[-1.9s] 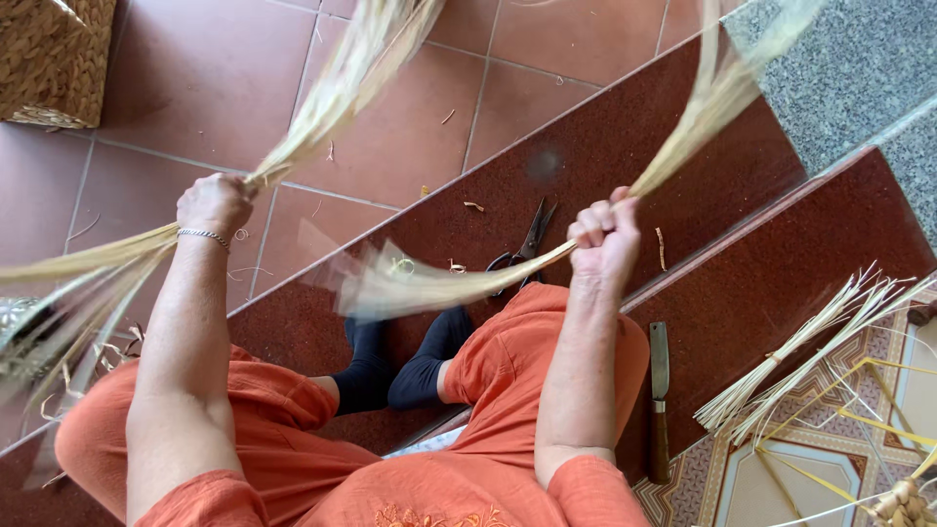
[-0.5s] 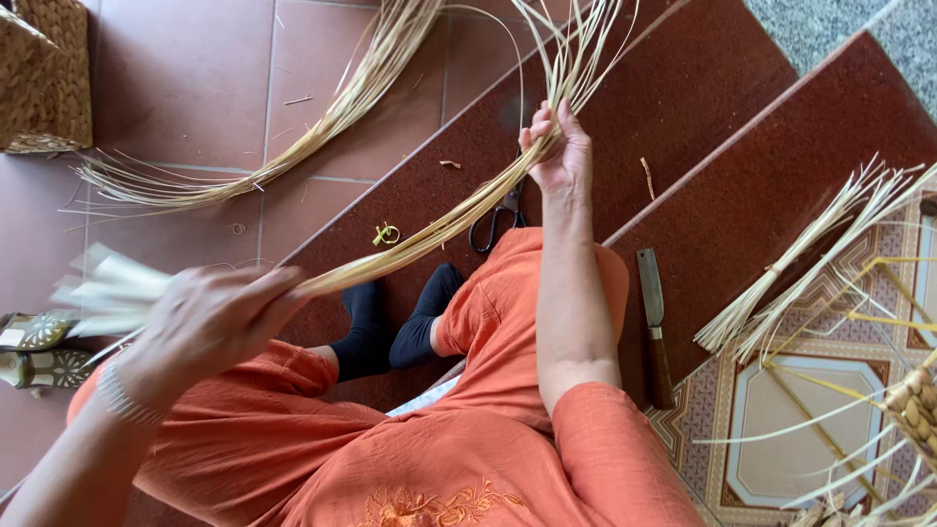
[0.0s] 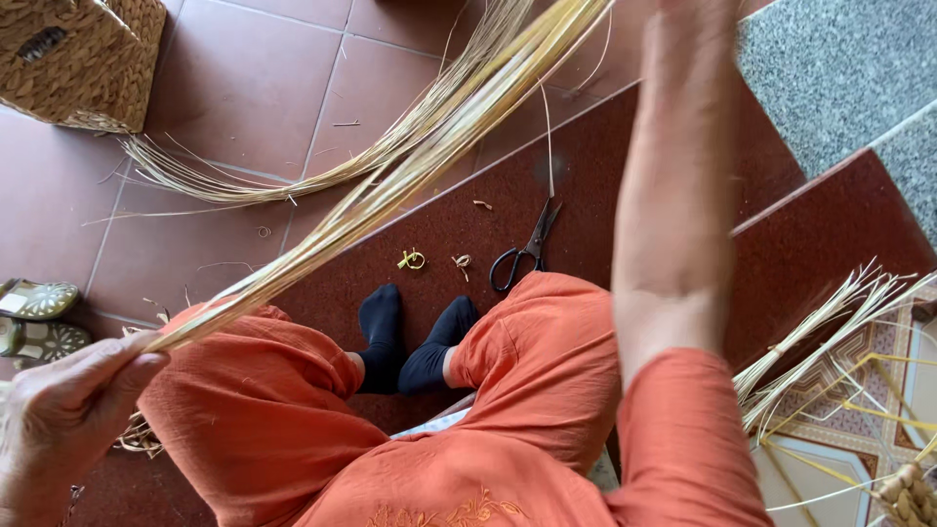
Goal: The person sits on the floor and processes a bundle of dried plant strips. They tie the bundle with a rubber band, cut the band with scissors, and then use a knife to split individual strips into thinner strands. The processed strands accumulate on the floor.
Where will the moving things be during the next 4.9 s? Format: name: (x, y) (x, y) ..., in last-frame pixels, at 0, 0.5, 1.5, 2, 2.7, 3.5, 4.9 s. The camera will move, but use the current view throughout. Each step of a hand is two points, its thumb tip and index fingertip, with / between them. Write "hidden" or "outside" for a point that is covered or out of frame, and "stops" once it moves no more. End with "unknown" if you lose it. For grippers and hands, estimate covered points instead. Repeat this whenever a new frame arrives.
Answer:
thin loose bundle of pale plant strips: (403, 183) (460, 203) (475, 298) (484, 296) (484, 288) stops
wooden-handled knife: (662, 390) (662, 390) (662, 390) (662, 390) (662, 390) (676, 386) (418, 403)
single pale plant strip: hidden hidden (407, 286) (386, 295) (398, 270) (451, 292) (362, 378)
left hand: (155, 360)/(146, 334) (163, 386)/(171, 359) (331, 362)/(321, 358) (354, 344)/(348, 338) (361, 314)/(362, 305) (398, 365)/(405, 351) (349, 400)/(360, 391)

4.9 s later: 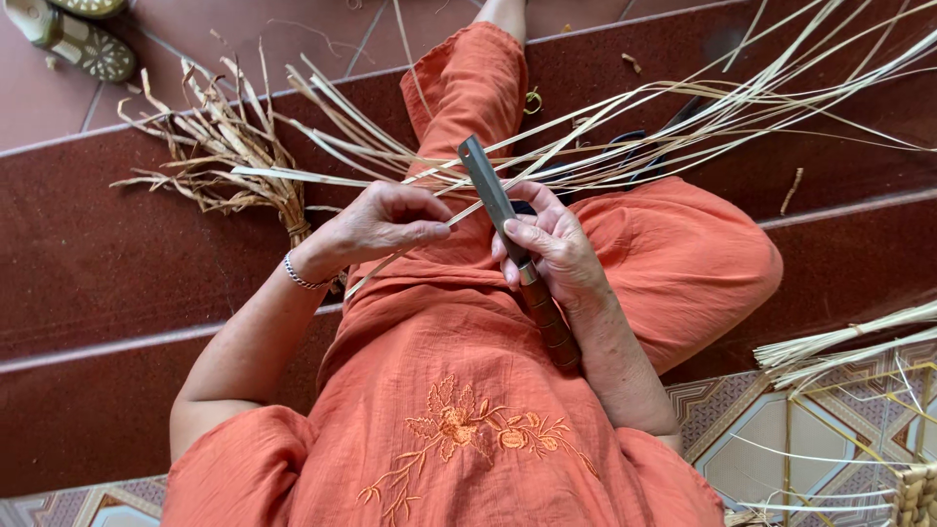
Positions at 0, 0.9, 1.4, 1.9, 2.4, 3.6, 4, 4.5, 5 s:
wooden-handled knife: (520, 261) (511, 256) (554, 227) (562, 226) (555, 230) (588, 227) (584, 226) (549, 235) (555, 237)
single pale plant strip: (466, 214) (446, 226) (437, 218) (484, 222) (575, 226) (653, 249) (651, 258) (652, 257) (631, 248)
left hand: (446, 231)/(455, 227) (407, 245)/(416, 241) (309, 261)/(320, 255) (316, 223)/(328, 197) (452, 209)/(453, 206) (474, 217)/(475, 208) (438, 224)/(444, 214) (492, 221)/(497, 208) (481, 224)/(483, 216)
right hand: (509, 223)/(503, 196) (500, 215)/(490, 194) (553, 184)/(546, 163) (566, 187)/(566, 166) (558, 191)/(555, 173) (602, 184)/(599, 163) (591, 188)/(593, 164) (555, 198)/(556, 174) (556, 199)/(561, 180)

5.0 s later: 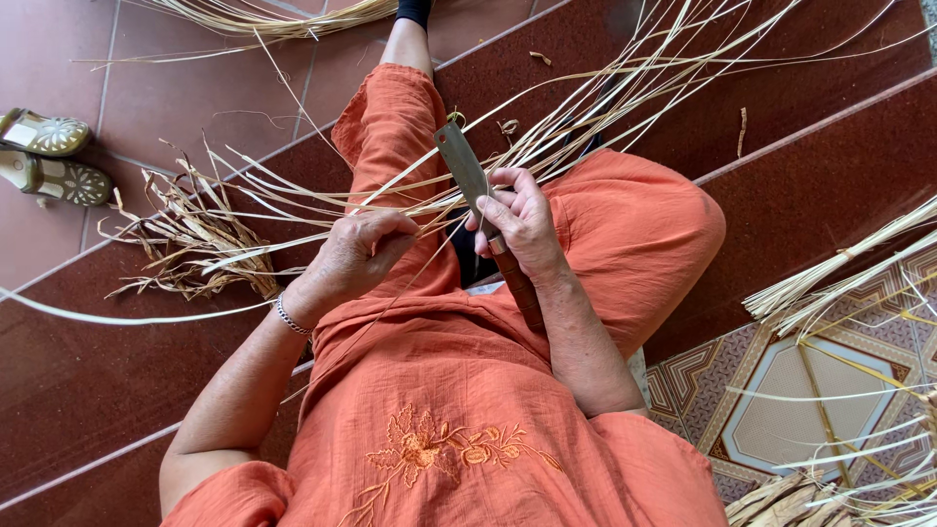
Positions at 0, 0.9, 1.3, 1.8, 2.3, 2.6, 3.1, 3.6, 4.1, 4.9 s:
wooden-handled knife: (492, 234) (511, 219) (546, 200) (519, 212) (523, 204) (549, 196) (540, 186) (478, 222) (489, 185) (446, 248)
single pale plant strip: (442, 224) (428, 224) (312, 217) (383, 219) (249, 318) (332, 322) (332, 322) (324, 247) (231, 200) (327, 227)
left hand: (414, 240)/(413, 232) (406, 237)/(407, 229) (387, 181)/(387, 177) (403, 207)/(406, 196) (345, 150)/(406, 168) (171, 150)/(257, 124) (442, 232)/(448, 197) (399, 191)/(403, 181) (373, 201)/(372, 193) (403, 232)/(405, 230)
right hand: (483, 198)/(487, 179) (502, 188)/(506, 156) (558, 146)/(539, 128) (523, 165)/(500, 145) (534, 162)/(507, 129) (566, 146)/(547, 113) (560, 137)/(542, 100) (457, 182)/(438, 160) (480, 144)/(465, 122) (428, 221)/(426, 203)

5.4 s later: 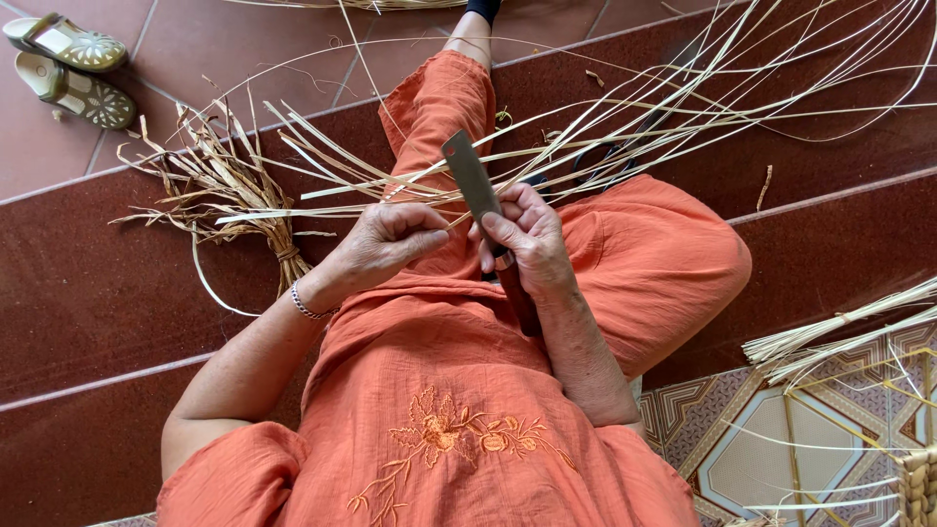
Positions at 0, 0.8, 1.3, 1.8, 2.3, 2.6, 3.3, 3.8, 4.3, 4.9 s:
wooden-handled knife: (496, 242) (531, 225) (524, 232) (549, 218) (554, 218) (522, 232) (523, 226) (528, 229) (544, 224) (567, 213)
single pale plant strip: (458, 220) (468, 228) (518, 234) (509, 227) (527, 234) (570, 269) (523, 254) (524, 232) (515, 236) (522, 242)
left hand: (445, 240)/(448, 238) (376, 255)/(385, 250) (450, 232)/(455, 227) (391, 252)/(400, 256) (370, 257)/(381, 235) (441, 246)/(447, 230) (396, 243)/(399, 219) (443, 229)/(437, 223) (411, 241)/(404, 237) (377, 253)/(374, 245)
right hand: (489, 214)/(492, 203) (533, 190)/(536, 179) (521, 198)/(524, 188) (555, 186)/(558, 174) (558, 184)/(563, 174) (526, 198)/(527, 187) (529, 194)/(531, 186) (529, 195)/(529, 184) (551, 189)/(552, 181) (574, 181)/(578, 170)

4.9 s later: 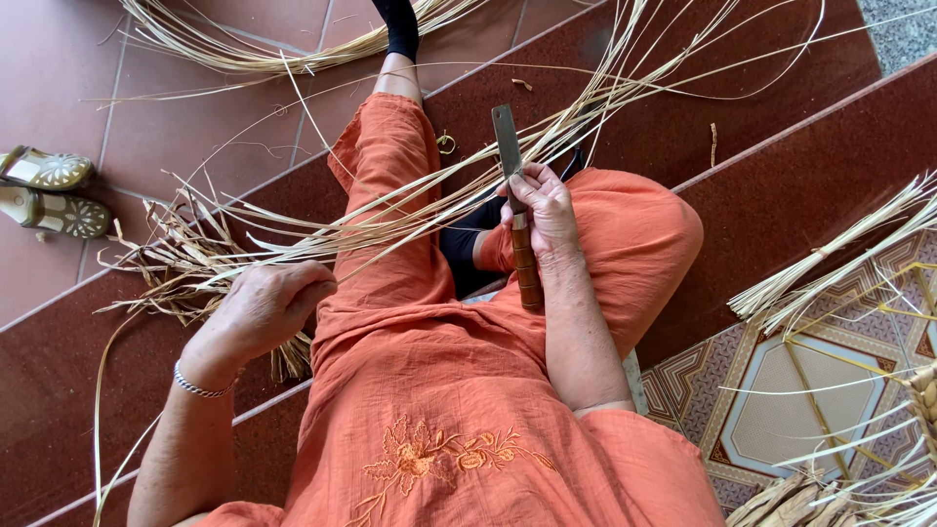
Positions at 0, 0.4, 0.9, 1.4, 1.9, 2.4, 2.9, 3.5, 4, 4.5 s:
thin loose bundle of pale plant strips: (490, 179) (490, 179) (490, 179) (490, 179) (494, 135) (505, 161) (471, 139) stops
wooden-handled knife: (517, 209) (505, 214) (511, 207) (537, 175) (533, 161) (547, 161) (546, 170) (462, 233) (426, 249) (441, 237)
single pale plant strip: (410, 237) (429, 234) (439, 216) (455, 211) (474, 252) (416, 257) (272, 110) (389, 197) (376, 225) (391, 224)
left hand: (333, 287)/(330, 280) (383, 276)/(382, 253) (389, 233)/(389, 227) (412, 253)/(419, 236) (434, 290)/(442, 280) (132, 75)/(158, 92) (241, 152)/(248, 137) (347, 230)/(363, 216) (363, 250)/(366, 237) (371, 249)/(379, 246)
right hand: (514, 178)/(517, 167) (504, 180)/(507, 169) (519, 167)/(515, 157) (557, 107)/(549, 127) (553, 90)/(544, 81) (560, 110)/(567, 107) (558, 110)/(563, 127) (459, 194)/(434, 160) (418, 219)/(406, 187) (431, 212)/(437, 174)

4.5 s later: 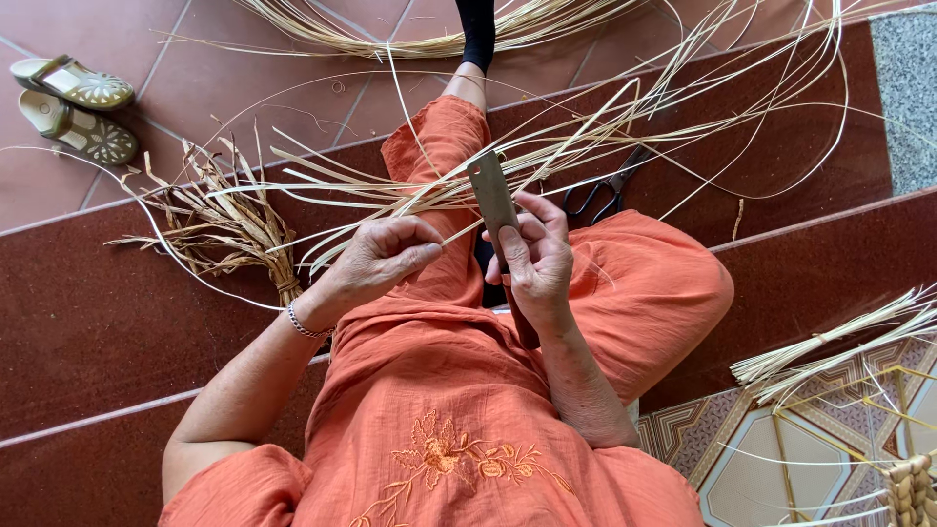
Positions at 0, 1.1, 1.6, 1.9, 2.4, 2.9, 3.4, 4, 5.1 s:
wooden-handled knife: (507, 256) (566, 247) (571, 250) (572, 245) (578, 244) (527, 267) (629, 232) (727, 186) (561, 269)
single pale plant strip: (461, 233) (488, 224) (491, 214) (494, 213) (489, 233) (467, 226) (482, 219) (513, 124) (480, 220)
left hand: (435, 252)/(441, 250) (425, 221)/(444, 228) (431, 213)/(424, 225) (434, 215)/(427, 231) (419, 210)/(428, 235) (431, 249)/(430, 250) (357, 257)/(367, 256) (372, 228)/(378, 225) (419, 261)/(423, 267)
right hand: (504, 231)/(517, 197) (580, 215)/(556, 187) (585, 219)/(562, 192) (586, 217)/(565, 189) (595, 218)/(575, 193) (528, 234)/(513, 199) (648, 179)/(647, 152) (777, 122)/(749, 123) (575, 222)/(552, 191)

